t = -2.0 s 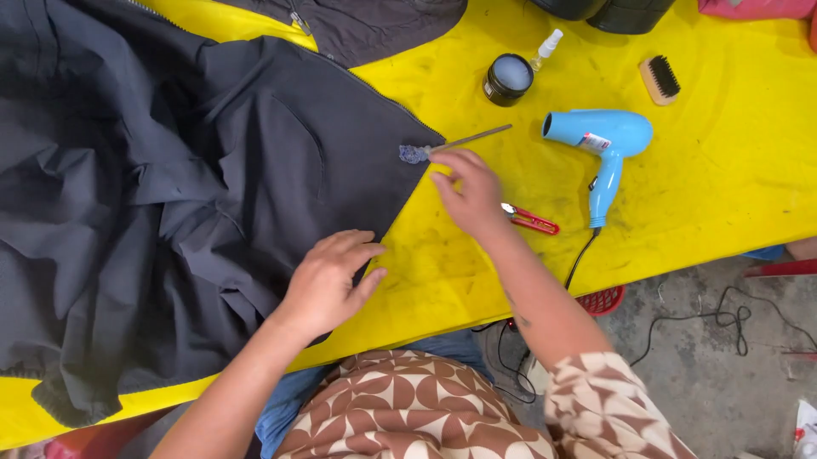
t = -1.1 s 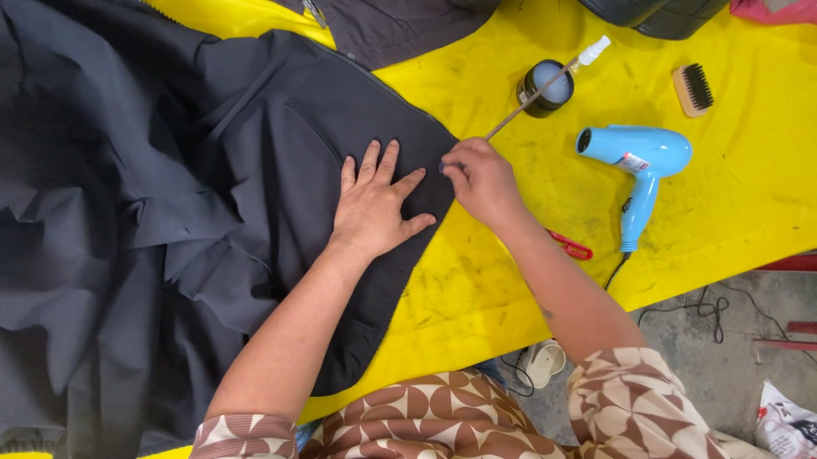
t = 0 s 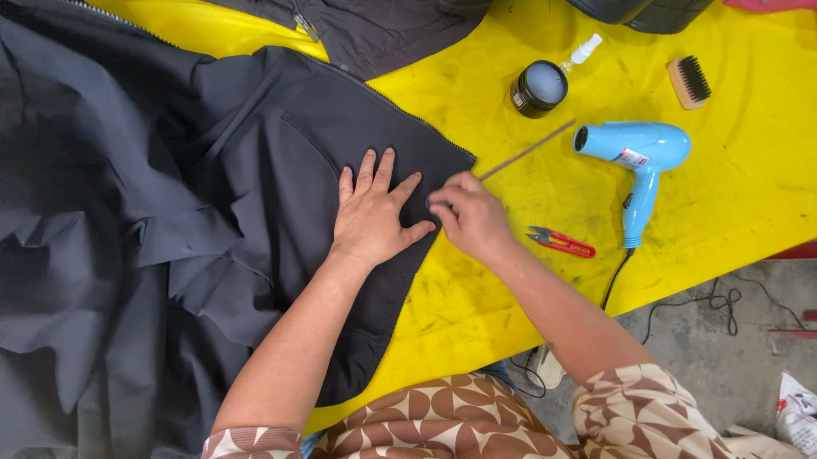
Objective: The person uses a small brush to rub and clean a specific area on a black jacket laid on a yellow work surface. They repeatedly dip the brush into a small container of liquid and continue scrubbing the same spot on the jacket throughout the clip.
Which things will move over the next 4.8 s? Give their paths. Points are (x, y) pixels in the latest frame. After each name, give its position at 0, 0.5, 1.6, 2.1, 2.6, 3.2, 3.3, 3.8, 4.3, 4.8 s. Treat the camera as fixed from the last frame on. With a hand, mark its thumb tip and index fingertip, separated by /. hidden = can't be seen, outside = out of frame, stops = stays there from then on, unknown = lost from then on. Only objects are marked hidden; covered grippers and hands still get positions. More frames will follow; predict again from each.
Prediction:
thin stick brush with blue cloth tip: (495, 170) (507, 179) (514, 167) (512, 180) (502, 190) (506, 175) (514, 157) (511, 152) (513, 151) (521, 153)
right hand: (433, 206)/(432, 200) (435, 202)/(440, 193) (442, 184)/(446, 169) (436, 198)/(438, 185) (432, 210)/(434, 199) (433, 188)/(438, 177) (442, 168)/(447, 158) (438, 160)/(443, 150) (440, 158)/(445, 149) (448, 160)/(454, 150)

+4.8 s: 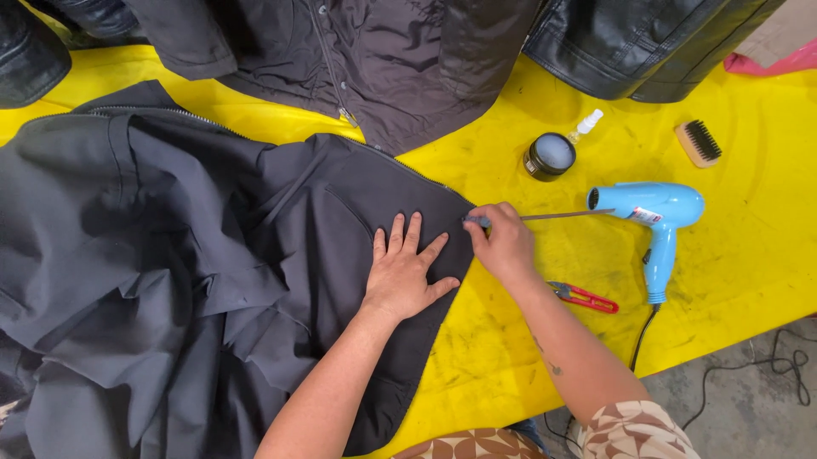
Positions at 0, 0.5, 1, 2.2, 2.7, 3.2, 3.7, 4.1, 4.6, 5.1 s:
thin stick brush with blue cloth tip: (536, 217) (540, 222) (544, 225) (533, 260) (535, 258) (534, 250) (516, 236) (519, 240) (518, 243) (509, 238)
right hand: (468, 223)/(473, 214) (472, 229)/(477, 221) (474, 232)/(478, 224) (463, 267)/(468, 257) (464, 268)/(470, 256) (464, 263)/(469, 251) (462, 277)/(460, 270) (460, 278)/(459, 270) (463, 284)/(460, 276) (459, 276)/(457, 267)

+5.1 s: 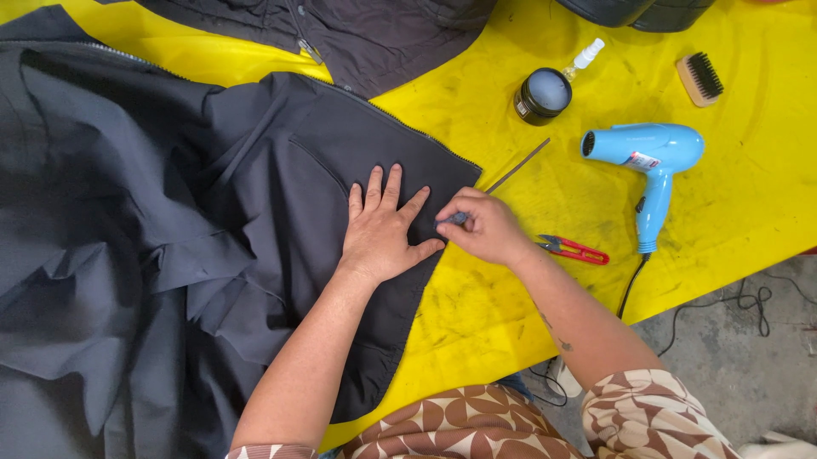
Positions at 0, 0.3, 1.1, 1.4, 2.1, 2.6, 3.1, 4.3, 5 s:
thin stick brush with blue cloth tip: (495, 185) (514, 185) (513, 193) (514, 189) (513, 180) (496, 185) (482, 150) (479, 174) (477, 159)
black zippered fabric jacket: (194, 249) (194, 249) (194, 249) (194, 249) (194, 249) (178, 235) (183, 253) stops
left hand: (441, 245)/(425, 192) (442, 247)/(428, 197) (433, 254)/(428, 214) (430, 248)/(423, 209) (425, 242)/(427, 209) (413, 214)/(422, 193) (400, 193)/(405, 164) (417, 233)/(404, 183) (418, 243)/(404, 177)
right hand: (441, 229)/(439, 219) (446, 213)/(448, 204) (443, 212)/(448, 202) (443, 203)/(449, 193) (441, 192)/(447, 182) (435, 221)/(428, 207) (418, 168)/(419, 153) (417, 223)/(415, 217) (418, 206)/(414, 194)

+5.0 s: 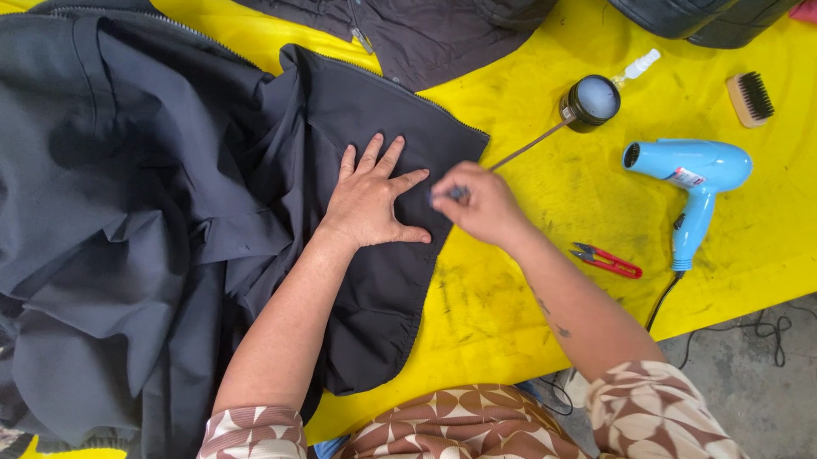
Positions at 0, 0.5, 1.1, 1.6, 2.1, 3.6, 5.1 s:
thin stick brush with blue cloth tip: (502, 162) (498, 167) (511, 166) (506, 166) (506, 164) (494, 191) (496, 189)
left hand: (434, 242)/(425, 173) (437, 241)/(426, 173) (420, 211)/(422, 169) (412, 199)/(420, 168) (427, 191)/(421, 158) (421, 190)/(425, 162) (420, 183)/(427, 160)
right hand: (437, 204)/(435, 192) (436, 183)/(437, 174) (443, 182)/(442, 174) (436, 192)/(434, 182) (435, 190)/(435, 178) (433, 240)/(431, 234) (431, 236)/(431, 232)

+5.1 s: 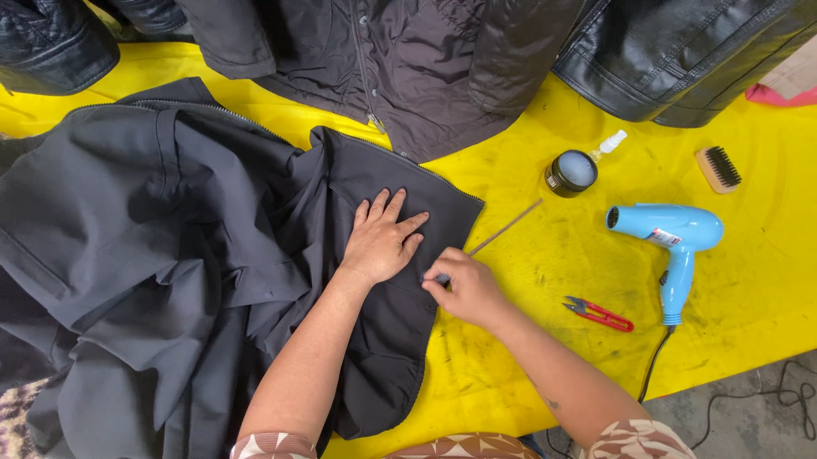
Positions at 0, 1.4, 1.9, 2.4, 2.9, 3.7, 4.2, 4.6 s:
thin stick brush with blue cloth tip: (485, 242) (496, 235) (499, 238) (502, 237) (498, 237) (499, 237) (498, 251) (481, 268)
left hand: (419, 237)/(426, 217) (420, 235)/(426, 217) (422, 235)/(426, 217) (429, 241)/(426, 216) (428, 243)/(427, 216) (429, 244)/(428, 217) (428, 246)/(428, 222) (431, 251)/(430, 223)
right hand: (428, 284)/(429, 280) (433, 262)/(434, 256) (433, 265)/(434, 259) (433, 266)/(437, 260) (434, 268)/(434, 264) (436, 259)/(438, 255) (437, 273)/(441, 269) (433, 311)/(437, 310)

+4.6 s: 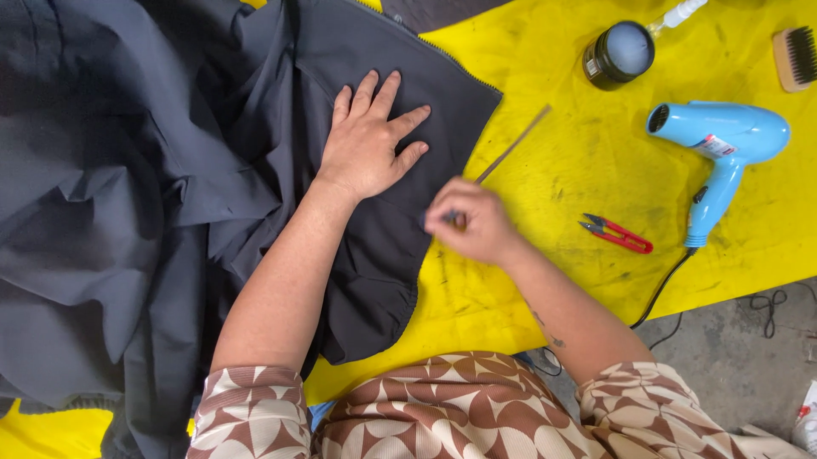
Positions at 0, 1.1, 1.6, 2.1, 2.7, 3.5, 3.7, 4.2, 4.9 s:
thin stick brush with blue cloth tip: (488, 171) (489, 164) (488, 142) (482, 144) (481, 150) (491, 120) (482, 146) (488, 147) (507, 188)
black zippered fabric jacket: (207, 194) (193, 211) stops
left hand: (426, 148)/(426, 110) (415, 230)/(396, 161) (413, 231)/(394, 160) (413, 230)/(395, 157) (414, 227)/(395, 154) (413, 226)/(394, 151) (414, 228)/(393, 150) (413, 227)/(392, 149) (402, 195)/(394, 148)
right hand: (425, 222)/(430, 222) (415, 219)/(409, 217) (408, 180)/(398, 169) (412, 191)/(405, 178) (411, 194)/(408, 179) (410, 152)/(410, 139) (413, 178)/(412, 163) (415, 180)/(418, 166) (425, 222)/(425, 214)

